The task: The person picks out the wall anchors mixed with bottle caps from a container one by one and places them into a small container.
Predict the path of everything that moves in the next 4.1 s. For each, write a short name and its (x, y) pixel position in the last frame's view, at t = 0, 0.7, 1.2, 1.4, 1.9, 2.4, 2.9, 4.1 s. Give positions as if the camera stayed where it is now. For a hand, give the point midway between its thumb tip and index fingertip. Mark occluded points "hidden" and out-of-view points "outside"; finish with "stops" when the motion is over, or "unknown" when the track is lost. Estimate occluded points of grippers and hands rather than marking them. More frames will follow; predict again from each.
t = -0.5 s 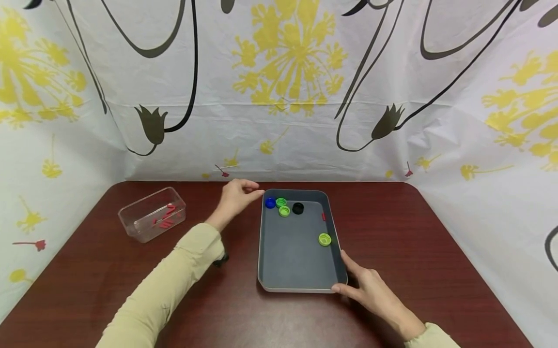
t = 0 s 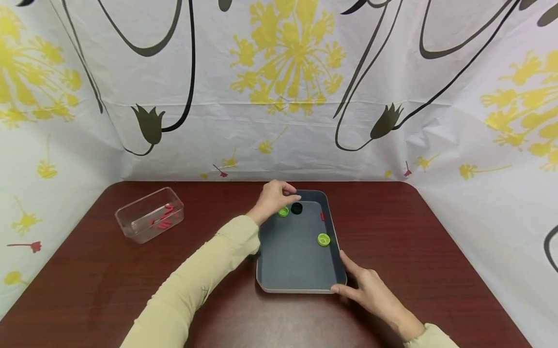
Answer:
small red wall anchor: (323, 217) (323, 217) (323, 217) (323, 217) (323, 218) (322, 217) (319, 217) (291, 199)
left hand: (303, 196) (324, 208) (329, 216) (329, 219) (328, 219) (327, 219) (322, 222) (298, 203)

